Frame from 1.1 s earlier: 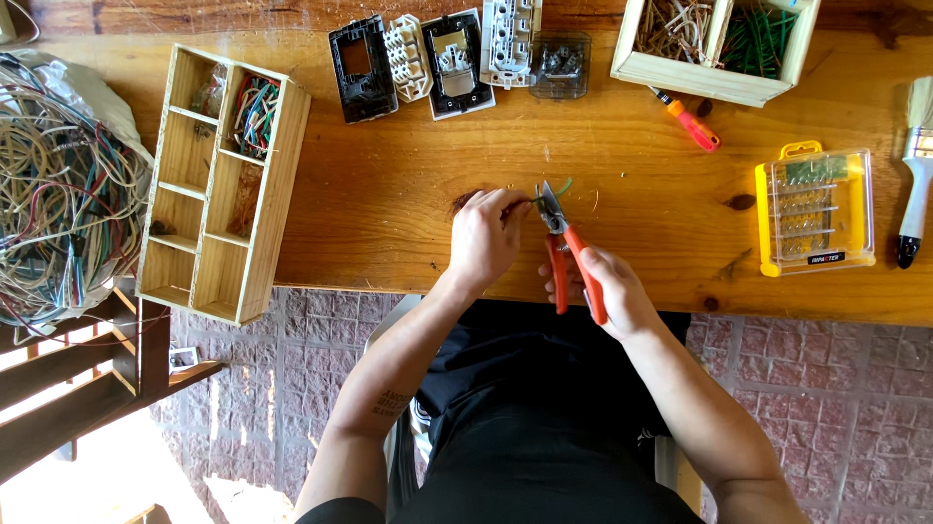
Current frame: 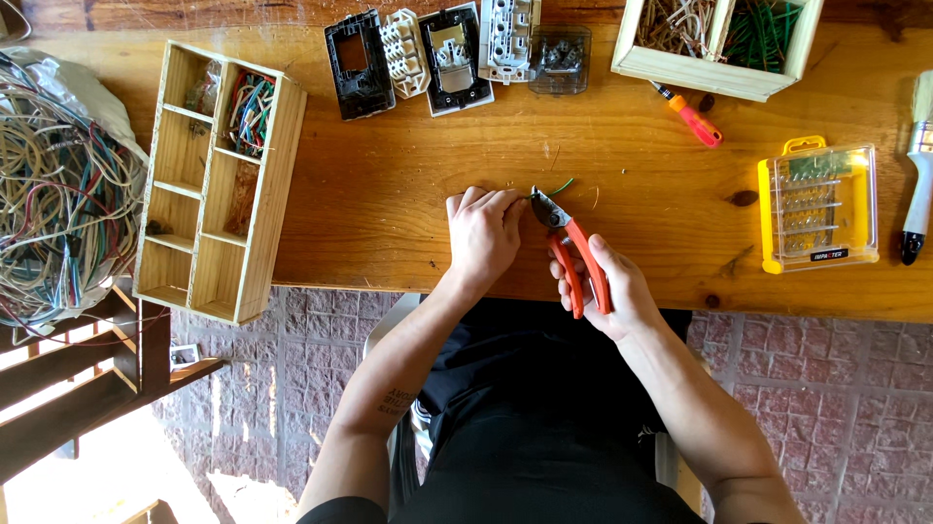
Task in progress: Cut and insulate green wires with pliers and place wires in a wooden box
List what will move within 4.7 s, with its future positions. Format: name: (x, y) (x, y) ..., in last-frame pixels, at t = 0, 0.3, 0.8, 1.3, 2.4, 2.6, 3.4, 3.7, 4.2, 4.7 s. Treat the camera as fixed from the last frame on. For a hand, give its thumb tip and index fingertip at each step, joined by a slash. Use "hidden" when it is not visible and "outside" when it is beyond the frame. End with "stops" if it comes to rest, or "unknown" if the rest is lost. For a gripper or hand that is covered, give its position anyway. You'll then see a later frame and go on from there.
orange-handled pliers: (569, 240) (566, 242) (570, 238) (569, 242) (586, 256) (587, 257) (590, 247) (588, 246) (579, 252) (578, 251)
right hand: (598, 237)/(560, 257) (589, 241)/(560, 259) (608, 238)/(549, 248) (576, 245)/(556, 262) (596, 265)/(578, 268) (594, 267)/(576, 271) (631, 241)/(582, 262) (627, 241)/(581, 262) (578, 267)/(571, 256) (574, 269)/(574, 250)

